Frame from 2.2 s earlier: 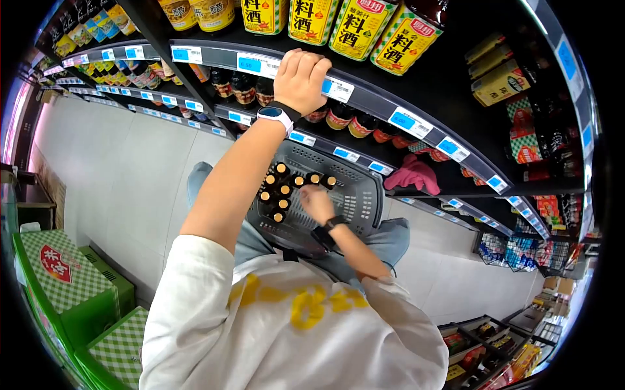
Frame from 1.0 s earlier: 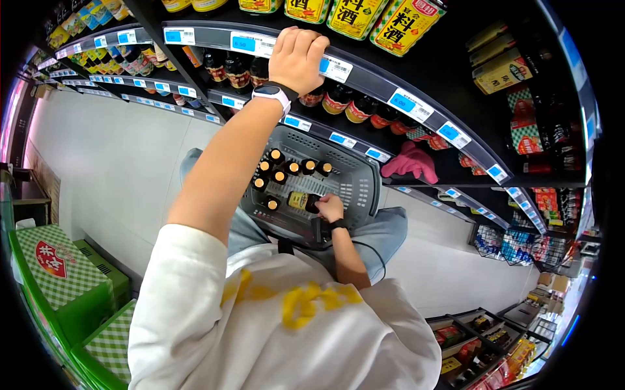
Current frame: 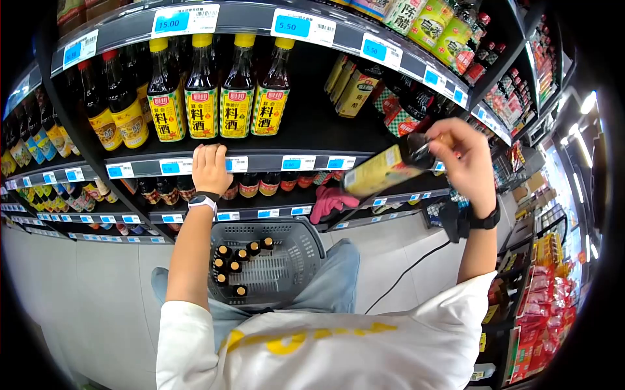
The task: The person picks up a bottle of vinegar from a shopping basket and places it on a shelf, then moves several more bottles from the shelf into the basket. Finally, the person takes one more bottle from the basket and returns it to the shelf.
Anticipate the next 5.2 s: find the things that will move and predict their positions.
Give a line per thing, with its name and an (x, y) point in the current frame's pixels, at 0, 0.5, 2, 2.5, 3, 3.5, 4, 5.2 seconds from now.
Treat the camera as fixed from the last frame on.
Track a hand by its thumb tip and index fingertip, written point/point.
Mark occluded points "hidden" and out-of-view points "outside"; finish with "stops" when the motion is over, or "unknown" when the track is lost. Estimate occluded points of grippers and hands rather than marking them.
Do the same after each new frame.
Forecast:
dark vinegar bottle with yellow label: (393, 166) (380, 116) (370, 103) (366, 103) (365, 100) (368, 95) (367, 95) (368, 102)
right hand: (431, 145)/(432, 137) (409, 104)/(408, 95) (362, 89)/(395, 77) (360, 92)/(389, 82) (358, 91)/(388, 84) (354, 88)/(387, 87) (354, 87)/(385, 87) (304, 152)/(309, 143)

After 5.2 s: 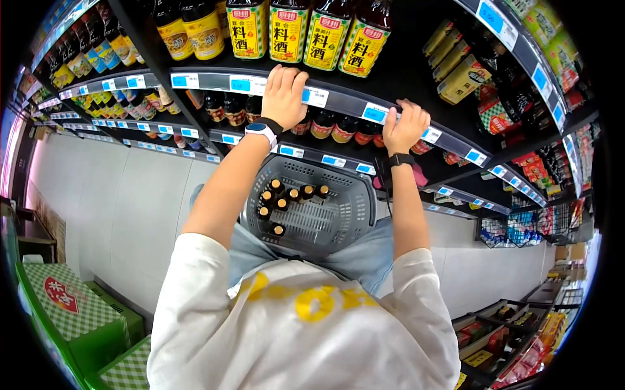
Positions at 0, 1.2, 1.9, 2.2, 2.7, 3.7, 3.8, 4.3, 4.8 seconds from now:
dark vinegar bottle with yellow label: (278, 230) (278, 232) (292, 229) (305, 233) (322, 215) (301, 169) (288, 168) (334, 201) (443, 181)
left hand: (299, 95)/(308, 71) (283, 237)/(281, 235) (295, 232)/(294, 231) (298, 236)/(299, 231) (300, 230)/(307, 226) (312, 255)/(319, 194) (284, 253)/(324, 206) (298, 256)/(305, 201) (323, 244)/(327, 209)
right hand: (391, 106)/(399, 99) (391, 110)/(399, 102) (391, 110)/(400, 103) (391, 117)/(404, 104) (321, 223)/(332, 194) (319, 240)/(330, 183) (316, 246)/(328, 187) (311, 239)/(327, 194) (415, 179)/(432, 169)

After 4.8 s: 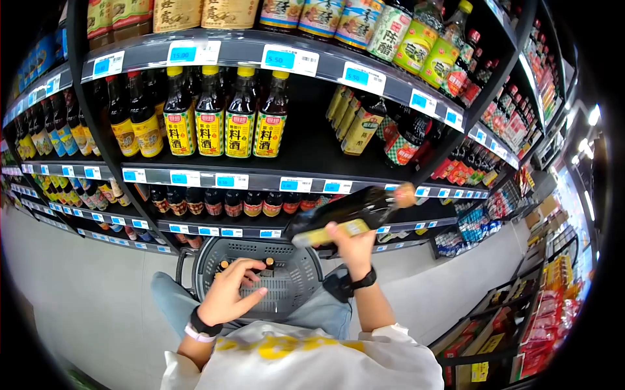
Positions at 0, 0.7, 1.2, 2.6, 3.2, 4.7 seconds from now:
dark vinegar bottle with yellow label: (347, 218) (379, 142) (373, 144) (372, 133) (368, 131) (365, 132)
left hand: (265, 292)/(261, 265) outside outside (254, 274)/(270, 262) (247, 281)/(257, 270) (213, 279)/(210, 286)
right hand: (326, 225)/(339, 213) (363, 138)/(389, 131) (361, 131)/(385, 132) (345, 151)/(370, 148) (341, 148)/(367, 146) (316, 175)/(321, 168)

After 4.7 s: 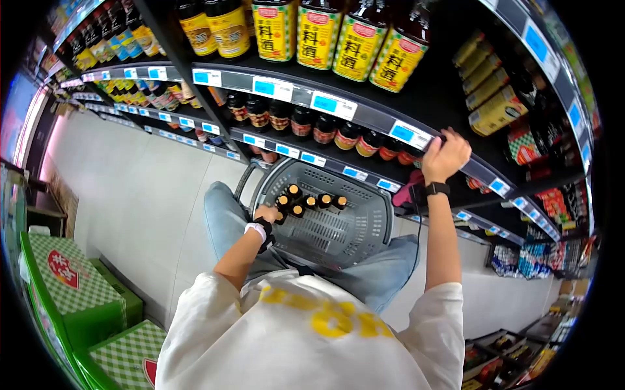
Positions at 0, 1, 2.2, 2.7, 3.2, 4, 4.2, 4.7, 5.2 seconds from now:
dark vinegar bottle with yellow label: (276, 216) (280, 218) (342, 197) (337, 226) (459, 232) (523, 138) (517, 133) (513, 132) (494, 117)
left hand: (276, 204)/(269, 209) (285, 214)/(282, 216) (301, 186)/(308, 195) (328, 225)/(335, 231) (337, 147)/(351, 114) (334, 116)/(332, 84) (334, 116)/(332, 84) (335, 115)/(335, 84) (420, 155)/(437, 122)
right hand: (436, 134)/(444, 128) (435, 135)/(444, 129) (434, 138)/(447, 130) (334, 240)/(352, 209) (428, 234)/(465, 204) (505, 129)/(528, 136) (502, 126)/(523, 136) (501, 122)/(522, 134) (524, 135)/(502, 112)

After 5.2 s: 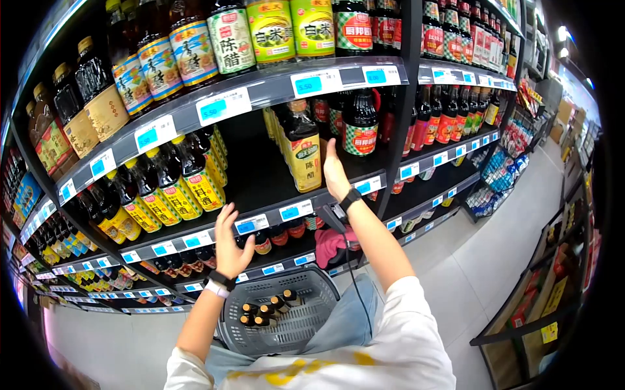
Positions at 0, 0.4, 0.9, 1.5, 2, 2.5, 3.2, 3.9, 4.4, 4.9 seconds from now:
left hand: (250, 235)/(236, 209) (305, 188)/(273, 157) (306, 188)/(288, 160) (306, 193)/(281, 159) (306, 189)/(279, 158) unknown
right hand: (332, 137)/(315, 137) (316, 137)/(297, 140) (312, 138)/(293, 144) (302, 118)/(289, 122) (295, 122)/(285, 134) (294, 126)/(286, 135) (307, 129)/(288, 138) (306, 136)/(286, 143) (306, 141)/(290, 145) (307, 191)/(316, 170)

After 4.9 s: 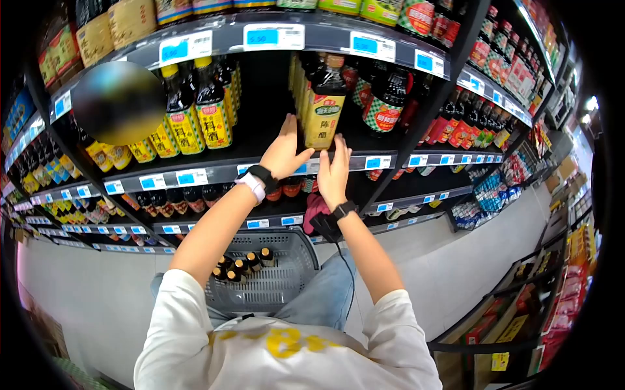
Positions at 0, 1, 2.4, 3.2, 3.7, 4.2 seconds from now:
dark vinegar bottle with yellow label: (220, 274) (216, 274) (221, 267) (245, 275) (231, 265) (257, 259)
left hand: (309, 148)/(293, 112) (216, 271)/(213, 267) (215, 259)/(218, 263) (249, 304)/(245, 271) (234, 286)/(221, 267) (235, 265)/(223, 237)
right hand: (322, 150)/(337, 132) (314, 162)/(334, 145) (301, 186)/(331, 163) (229, 293)/(239, 255) (214, 287)/(235, 252) (227, 270)/(248, 247)

